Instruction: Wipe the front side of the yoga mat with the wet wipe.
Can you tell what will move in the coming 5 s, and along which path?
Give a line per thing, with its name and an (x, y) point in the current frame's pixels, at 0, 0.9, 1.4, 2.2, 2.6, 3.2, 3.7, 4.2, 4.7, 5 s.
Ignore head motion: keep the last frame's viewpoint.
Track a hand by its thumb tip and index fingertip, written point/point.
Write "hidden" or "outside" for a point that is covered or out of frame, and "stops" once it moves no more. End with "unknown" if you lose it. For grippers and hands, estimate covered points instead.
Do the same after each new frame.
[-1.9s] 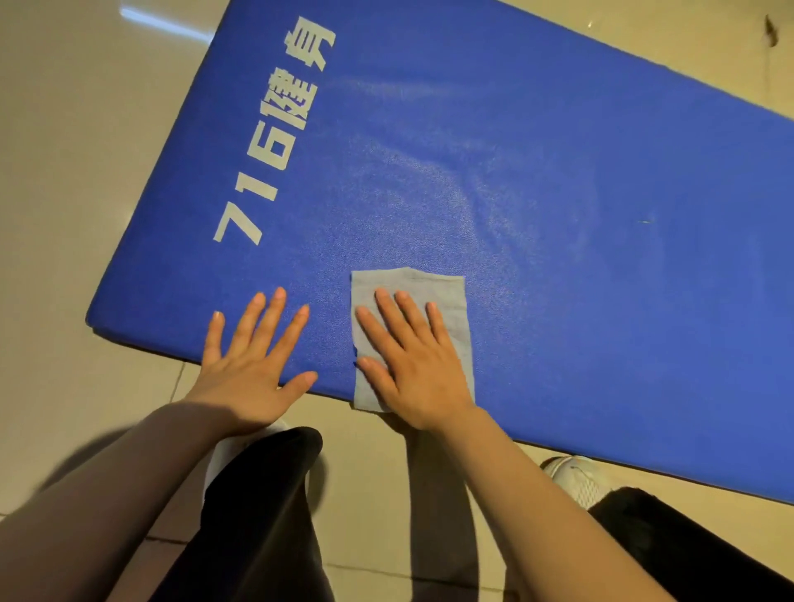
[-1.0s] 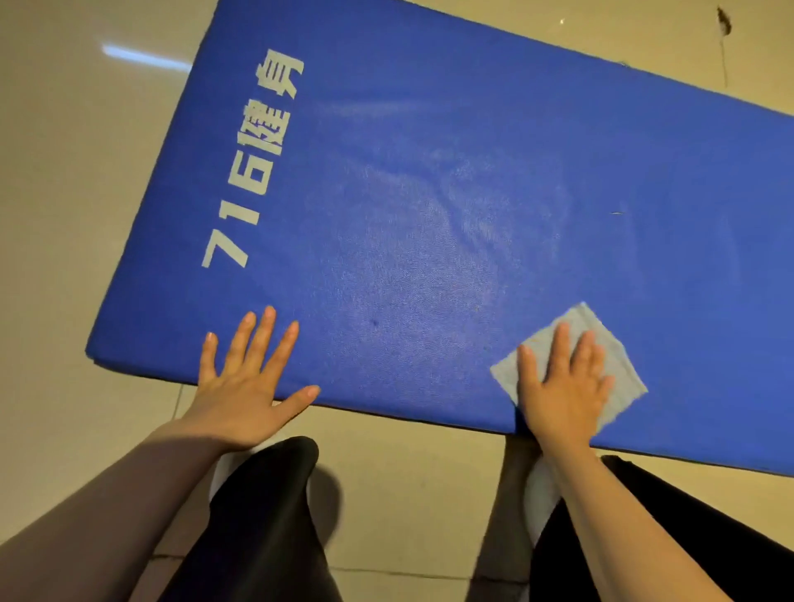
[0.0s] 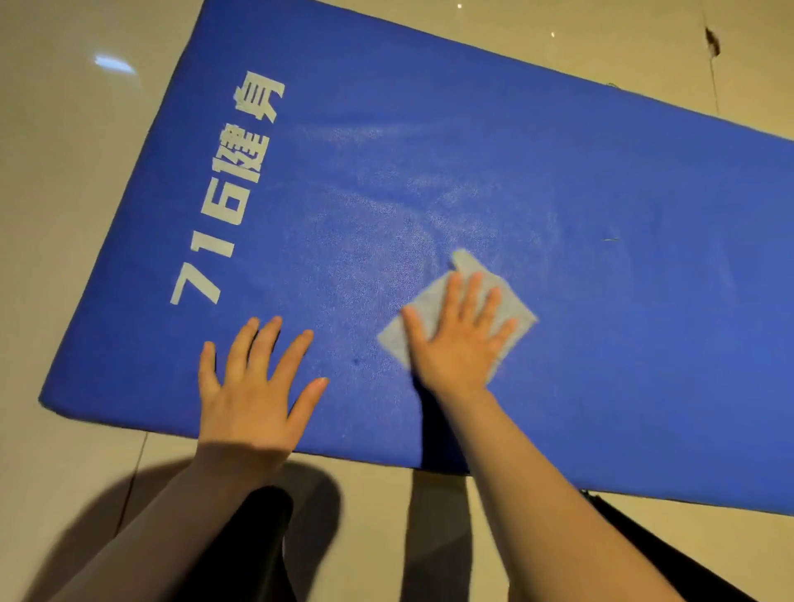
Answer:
white wet wipe: (458, 323) (393, 249) (586, 240) (538, 129) (535, 105) (376, 69) (383, 55) (399, 82) (258, 47) (428, 98)
left hand: (320, 367)/(298, 347) (352, 256)/(331, 238) (362, 191)/(323, 143) (367, 179)/(320, 133) (368, 173)/(323, 127) (370, 183)/(326, 134) (357, 183)/(327, 165) (442, 74)/(441, 39) (288, 8)/outside (464, 94)/(474, 67)
right hand: (409, 306)/(460, 273) (355, 248)/(372, 211) (568, 212)/(608, 207) (511, 106)/(548, 96) (506, 92)/(528, 63) (333, 55)/(354, 26) (440, 169)/(463, 158) (443, 163)/(468, 147) stops

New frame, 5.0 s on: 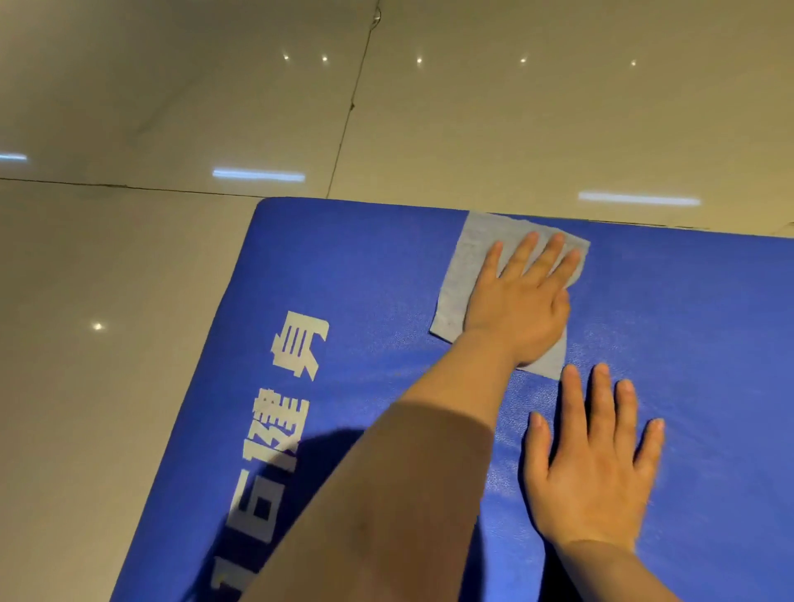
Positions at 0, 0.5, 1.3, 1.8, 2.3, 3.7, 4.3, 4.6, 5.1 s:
white wet wipe: (509, 292) (287, 260) (280, 299) (498, 355) (225, 385) (438, 475) (321, 511) (424, 516) (213, 540)
left hand: (562, 293)/(572, 250) (310, 221)/(284, 194) (339, 287)/(318, 244) (553, 354)/(565, 311) (250, 373)/(236, 325) (477, 511)/(479, 459) (357, 527)/(358, 467) (451, 563)/(466, 500) (257, 539)/(244, 481)
right hand: (546, 416)/(581, 375) (545, 416)/(583, 374) (546, 416)/(580, 373) (546, 416)/(576, 367) (529, 526)/(551, 457) (527, 572)/(564, 506) (527, 575)/(562, 506) stops

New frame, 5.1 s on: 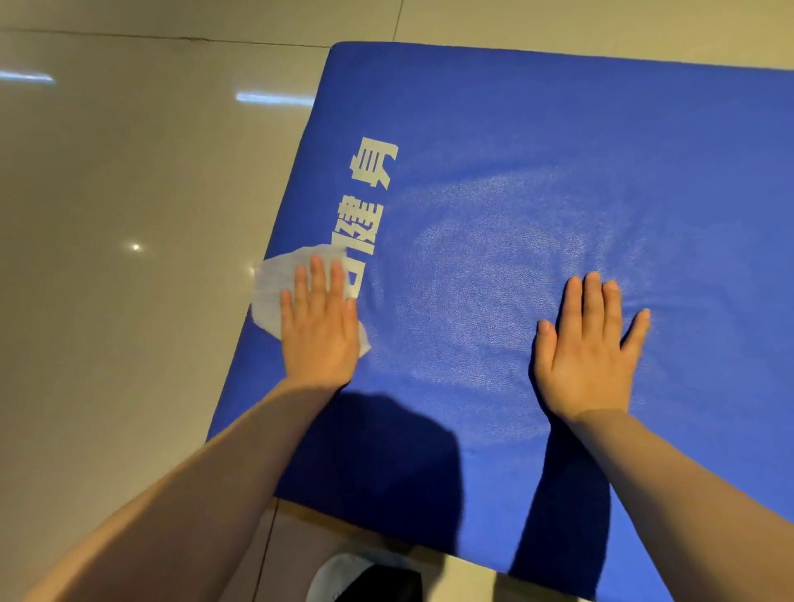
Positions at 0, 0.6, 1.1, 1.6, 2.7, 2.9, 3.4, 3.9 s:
white wet wipe: (310, 304) (271, 381) (432, 431) (234, 463) (670, 522) (719, 528) (707, 380) (555, 276)
left hand: (345, 300)/(331, 268) (309, 385)/(295, 344) (466, 469)/(480, 412) (269, 459)/(244, 416) (411, 522)/(417, 492) (442, 536)/(437, 488) (472, 526)/(485, 382) (448, 555)/(464, 394)
right hand: (549, 322)/(581, 285) (534, 448)/(561, 402) (524, 508)/(530, 434) (522, 519)/(531, 444) (633, 501)/(675, 456) (663, 490)/(721, 463) (658, 361)/(695, 312) (515, 279)/(528, 226)

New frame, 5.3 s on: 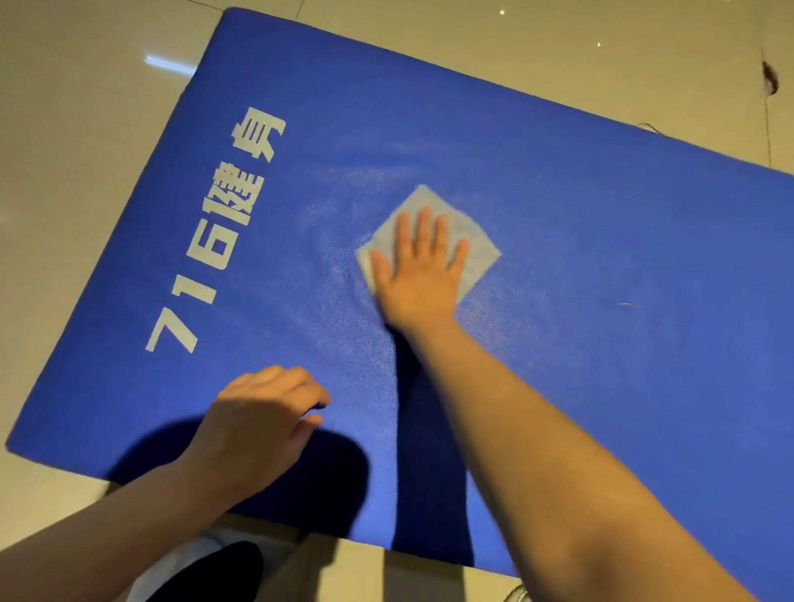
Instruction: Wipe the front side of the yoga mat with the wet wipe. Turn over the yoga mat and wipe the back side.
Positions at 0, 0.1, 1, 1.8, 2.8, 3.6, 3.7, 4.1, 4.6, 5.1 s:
white wet wipe: (427, 252) (363, 281) (314, 407) (316, 458) (138, 435) (337, 303) (338, 302) (332, 306) (57, 203) hidden
blue yoga mat with white lettering: (573, 329) (573, 329) (573, 329) (573, 329) (573, 329) (573, 329) (524, 308) (529, 315) (558, 330) outside
left hand: (315, 417)/(314, 415) (300, 423)/(295, 436) (197, 510)/(204, 501) (220, 484)/(219, 435) (11, 503)/(21, 474) (124, 208)/(115, 195) (128, 208)/(115, 200) (101, 189)/(115, 180) outside unknown
right hand: (381, 252)/(411, 214) (312, 293)/(335, 244) (252, 432)/(284, 377) (250, 494)/(266, 434) (74, 506)/(83, 443) (297, 294)/(308, 260) (297, 294)/(306, 260) (292, 296)/(301, 261) outside/(1, 23) unknown

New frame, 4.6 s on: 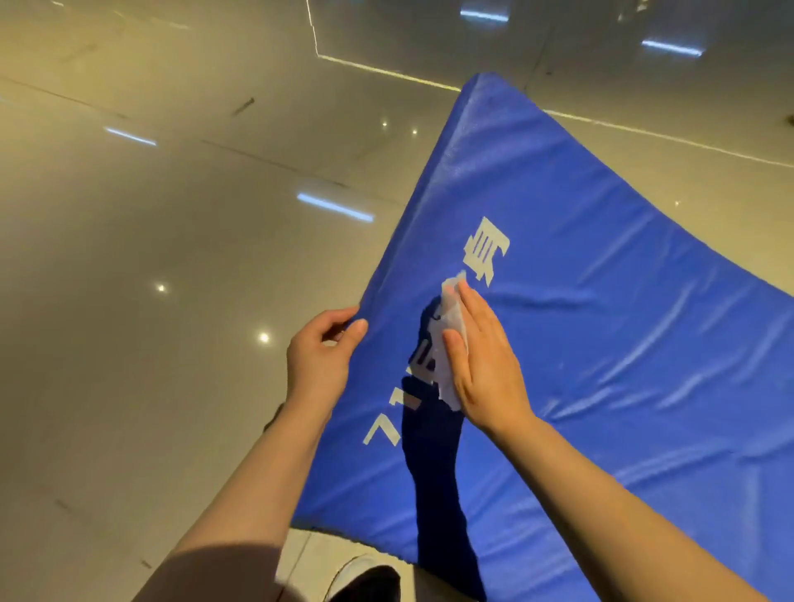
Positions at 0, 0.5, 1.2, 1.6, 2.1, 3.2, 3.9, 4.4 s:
white wet wipe: (452, 341) (600, 520) outside outside hidden hidden hidden hidden
blue yoga mat with white lettering: (664, 453) outside outside outside outside outside outside outside
left hand: (361, 323)/(359, 308) (357, 549)/(354, 560) unknown
right hand: (445, 324)/(449, 281) (580, 447)/(479, 347) unknown

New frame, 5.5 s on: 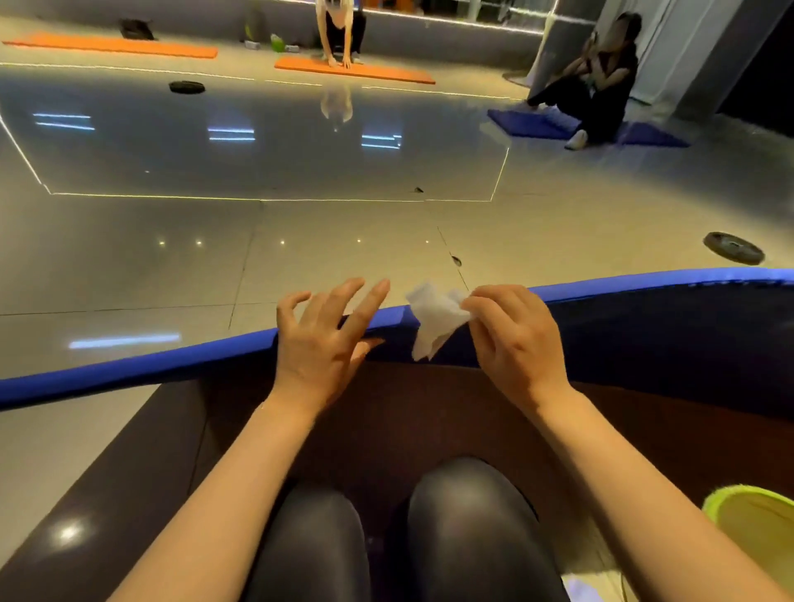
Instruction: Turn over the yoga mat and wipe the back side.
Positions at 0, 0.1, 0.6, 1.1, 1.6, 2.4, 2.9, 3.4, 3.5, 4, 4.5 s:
white wet wipe: (435, 318) (505, 315) (566, 292) (416, 195) (508, 406) (485, 470) (482, 409) (481, 486) (469, 483) (411, 445) (357, 392)
blue yoga mat with white lettering: (471, 335) (470, 338) (514, 330) (445, 225) (432, 356) (430, 377) (426, 358) (436, 382) (436, 386) (453, 395) (453, 395)
left hand: (374, 329)/(378, 278) (382, 321)/(405, 291) (408, 331)/(412, 311) (334, 327)/(335, 302) (368, 408)/(390, 397) (388, 449)/(405, 441) (331, 437)/(338, 416) (349, 486)/(367, 465) (350, 488)/(365, 470) (420, 450)/(417, 439) (351, 402)/(351, 372)
right hand: (480, 305)/(473, 307) (554, 327)/(546, 325) (606, 296)/(595, 284) (442, 171)/(431, 167) (525, 420)/(523, 401) (499, 477)/(496, 451) (500, 403)/(493, 392) (497, 492)/(490, 483) (481, 480)/(475, 475) (421, 451)/(422, 430) (371, 370)/(389, 373)

